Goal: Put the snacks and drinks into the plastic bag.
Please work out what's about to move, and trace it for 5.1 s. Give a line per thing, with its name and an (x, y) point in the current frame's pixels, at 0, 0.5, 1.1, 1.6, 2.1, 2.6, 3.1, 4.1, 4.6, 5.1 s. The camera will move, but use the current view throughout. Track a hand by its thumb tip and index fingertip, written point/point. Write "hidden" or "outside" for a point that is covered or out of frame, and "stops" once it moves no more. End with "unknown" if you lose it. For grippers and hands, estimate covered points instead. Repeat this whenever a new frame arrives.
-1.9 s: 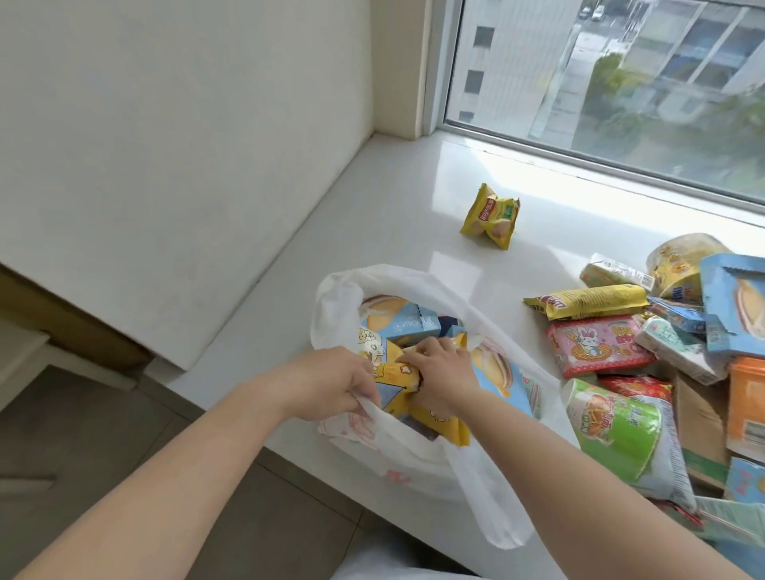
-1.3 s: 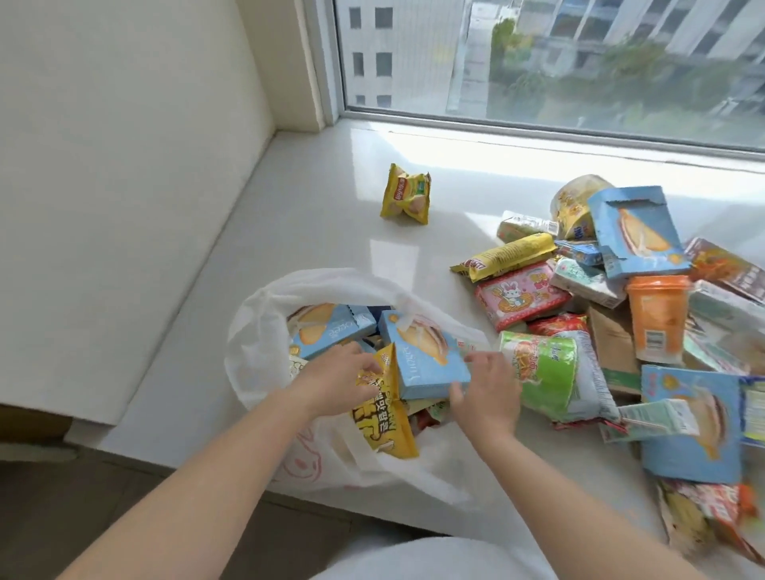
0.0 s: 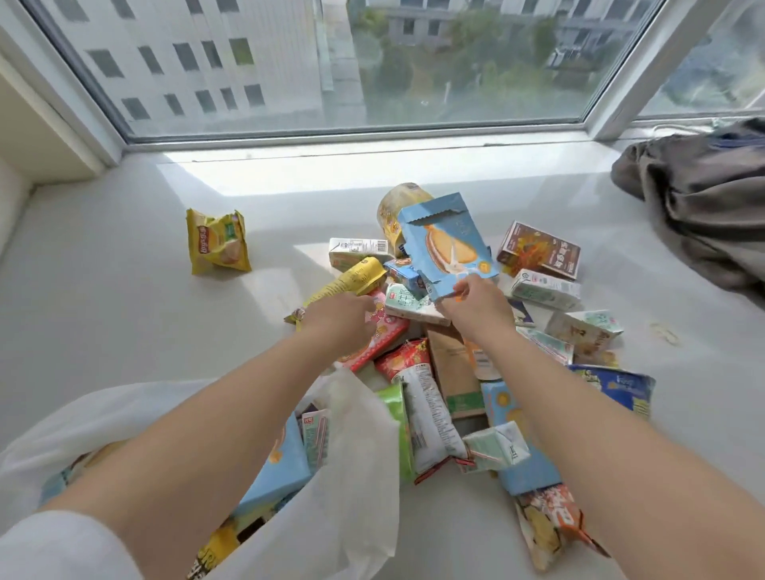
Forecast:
white plastic bag: (239, 490) (239, 490) (239, 490) (239, 490) (239, 490) (239, 490) (239, 490) (128, 540) (165, 484) (166, 456)
light blue biscuit box: (447, 245) (434, 247) (335, 229) (330, 240) (148, 367) (179, 511) (210, 452) (235, 388) stops
blue cartoon snack box: (406, 275) (421, 264) (441, 249) (417, 220) (229, 395) (129, 517) (114, 516) outside outside hidden
left hand: (376, 315)/(376, 302) (430, 242)/(407, 243) (334, 225)/(308, 217) (318, 244)/(293, 240) (106, 432)/(61, 418) (112, 566)/(156, 524) (205, 509)/(198, 449) outside outside (112, 387)/(127, 320)
right hand: (445, 298)/(452, 287) (458, 244)/(457, 240) (432, 271)/(420, 245) (453, 237)/(431, 220) (305, 369)/(299, 351) (273, 430)/(267, 409) (274, 486)/(261, 456) (324, 341)/(322, 339) (337, 360)/(343, 378) (304, 363)/(314, 329)

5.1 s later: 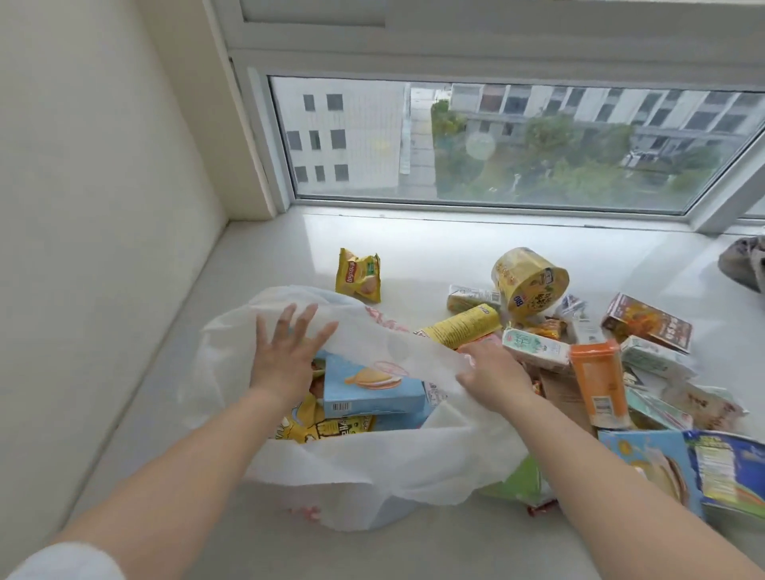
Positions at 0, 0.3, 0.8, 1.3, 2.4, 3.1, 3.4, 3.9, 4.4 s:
white plastic bag: (353, 419) (339, 412) (373, 406) (370, 416) stops
pink rabbit snack box: (484, 344) (484, 344) (484, 344) (499, 356) (505, 295) (337, 364) (351, 363) (361, 366) (362, 363)
red and white snack bag: (540, 451) (540, 451) (540, 451) (534, 433) (549, 376) (399, 359) (387, 392) (393, 399) (412, 415)
left hand: (308, 362)/(331, 314) (327, 326)/(330, 306) (407, 340)/(405, 324) (492, 334)/(485, 333) (523, 328)/(474, 265) (331, 398)/(326, 338) (347, 402)/(344, 344) (358, 359)/(351, 351) (479, 344)/(478, 340)
right hand: (456, 370)/(460, 347) (444, 398)/(438, 365) (493, 395)/(476, 384) (536, 398)/(548, 408) (535, 365)/(565, 350) (390, 361)/(415, 342) (401, 407)/(407, 364) (420, 417)/(421, 383) (526, 435)/(540, 414)

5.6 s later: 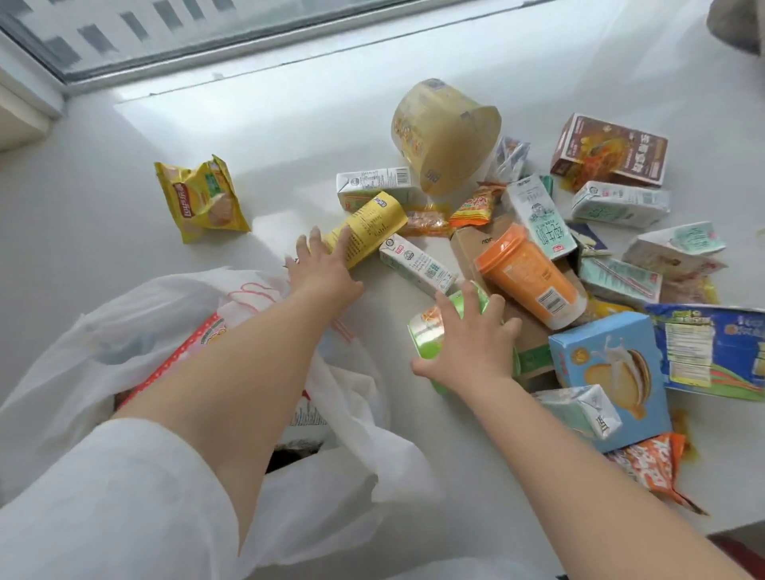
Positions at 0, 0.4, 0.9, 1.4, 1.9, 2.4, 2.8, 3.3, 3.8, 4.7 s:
white plastic bag: (239, 419) (239, 419) (239, 419) (239, 419) (239, 419) (239, 419) (239, 419) (266, 471) (292, 468) (343, 409)
long yellow snack bag: (361, 231) (363, 236) (334, 134) (117, 350) (151, 423) (333, 449) (368, 374) stops
green instant noodle cup: (454, 335) (448, 316) (431, 337) (186, 572) (327, 443) (369, 374) (269, 436) outside (207, 538) (328, 499)
left hand: (362, 284)/(344, 225) (355, 268)/(342, 226) (334, 200)/(294, 156) (134, 423)/(90, 348) (156, 470)/(113, 390) (335, 462)/(352, 398) outside/(322, 539) outside outside (218, 403)/(139, 365)
right hand: (409, 355)/(439, 285) (409, 342)/(438, 298) (417, 319)/(437, 257) (236, 434)/(252, 381) (392, 323)/(340, 331) (447, 311)/(373, 289) (312, 375)/(328, 332) (98, 535)/(101, 535) (212, 560)/(179, 464) (415, 453)/(450, 428)

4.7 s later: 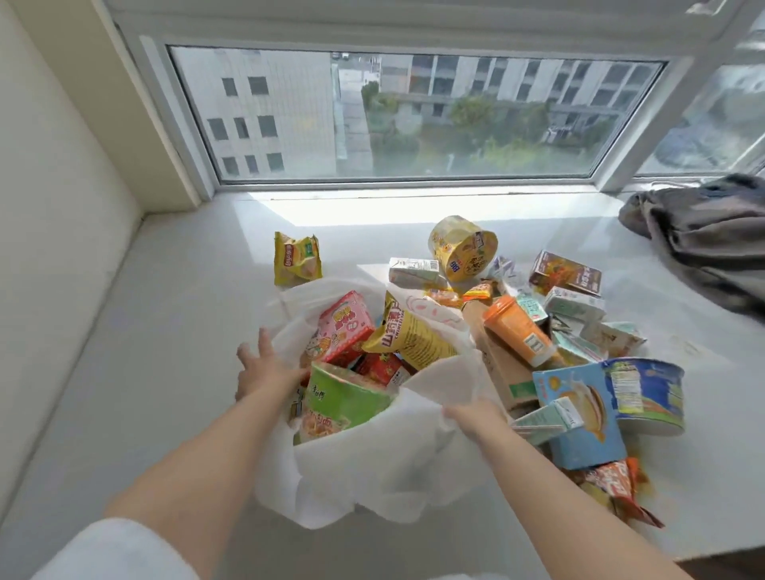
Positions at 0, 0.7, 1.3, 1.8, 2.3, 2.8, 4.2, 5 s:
white plastic bag: (377, 413) (381, 410) (366, 414) (329, 412) stops
white and green milk carton: (547, 421) (547, 421) hidden hidden (580, 411) (625, 424) (622, 485) outside
light blue biscuit box: (580, 414) (580, 414) (580, 414) (580, 414) (580, 414) (585, 408) (550, 469) (577, 335)
orange and white snack bag: (616, 488) (616, 488) (616, 488) (616, 488) (606, 495) (624, 495) (582, 423) (618, 326)
small orange snack packet: hidden hidden hidden hidden hidden hidden (557, 376) (574, 263)
left hand: (311, 362)/(264, 329) (240, 352)/(263, 363) (346, 336)/(340, 320) (622, 426)/(626, 408) (562, 432)/(545, 404) (583, 423)/(574, 420) (573, 504)/(560, 480) (615, 387)/(594, 356)
right hand: (445, 407)/(467, 405) (524, 285)/(505, 277) (502, 335)/(505, 354) (635, 434)/(633, 424) (607, 484)/(628, 466) (623, 465)/(619, 455) (576, 392)/(573, 377) (591, 288)/(591, 290)

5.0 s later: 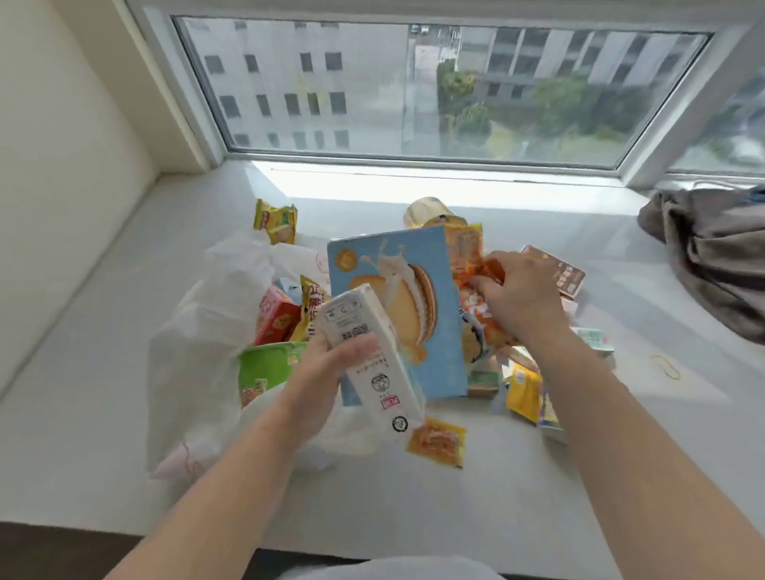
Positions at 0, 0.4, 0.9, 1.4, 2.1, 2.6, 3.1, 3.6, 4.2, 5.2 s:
white plastic bag: (251, 365) (251, 365) (251, 365) (251, 365) (251, 365) (251, 365) (363, 404) (344, 389) (313, 353) (313, 353)
white and green milk carton: hidden (165, 258) (169, 331) (124, 311) (124, 311) (124, 311) (124, 311) (124, 311) hidden hidden
light blue biscuit box: (398, 313) (252, 291) (243, 300) (228, 305) (222, 332) (257, 353) (251, 352) (278, 334) (277, 347) (277, 347)
orange and white snack bag: (480, 317) (348, 322) (308, 332) (289, 308) (285, 347) (329, 350) (343, 347) (343, 345) (301, 346) (301, 346)
small orange snack packet: (464, 249) (341, 255) (302, 269) (282, 243) (274, 295) (230, 332) (237, 330) (254, 341) (261, 341) hidden
blue instant noodle cup: (552, 416) (552, 416) (552, 416) (552, 416) (552, 416) (552, 416) (552, 416) (552, 416) (552, 416) (613, 409)
left hand: (389, 363)/(400, 334) (240, 259)/(258, 277) (256, 372)/(258, 341) (251, 338)/(239, 300) (220, 341)/(225, 318) (262, 323)/(266, 319) (222, 324)/(222, 308) (220, 260)/(221, 273) (451, 381)/(456, 376) (538, 399)/(523, 398)
right hand: (476, 276)/(480, 280) (360, 272)/(365, 278) (322, 289)/(327, 294) (305, 264)/(312, 263) (315, 352)/(299, 330) (246, 367)/(263, 327) (256, 361)/(272, 334) (256, 368)/(259, 328) (500, 409)/(491, 394) (620, 433)/(631, 372)

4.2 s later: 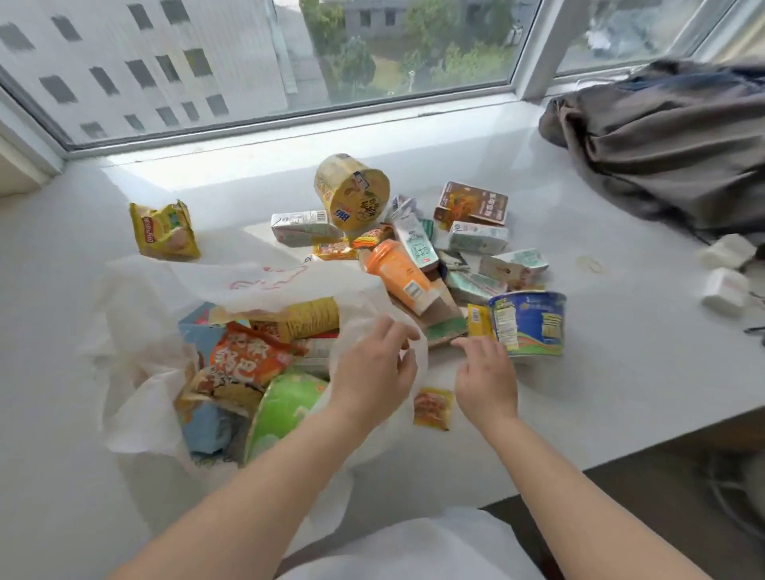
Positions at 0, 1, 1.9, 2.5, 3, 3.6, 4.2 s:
small yellow snack packet: (479, 322) (497, 325) (523, 315) (541, 279) (524, 310) (506, 370) (407, 301)
small orange snack packet: hidden (516, 301) (516, 301) (516, 301) (506, 328) (496, 390) (421, 315)
blue instant noodle cup: (528, 324) (567, 315) (596, 326) (603, 325) (608, 327) (600, 340) (512, 224)
left hand: (417, 355)/(421, 346) (497, 333)/(483, 336) (520, 314)/(512, 305) (546, 279)/(534, 266) (536, 313)/(519, 274) (525, 362)/(493, 346) (423, 296)/(398, 294)
right hand: (469, 360)/(456, 347) (574, 341)/(570, 282) (598, 360)/(602, 305) (604, 360)/(613, 302) (605, 359)/(622, 302) (591, 365)/(622, 310) (515, 265)/(560, 182)

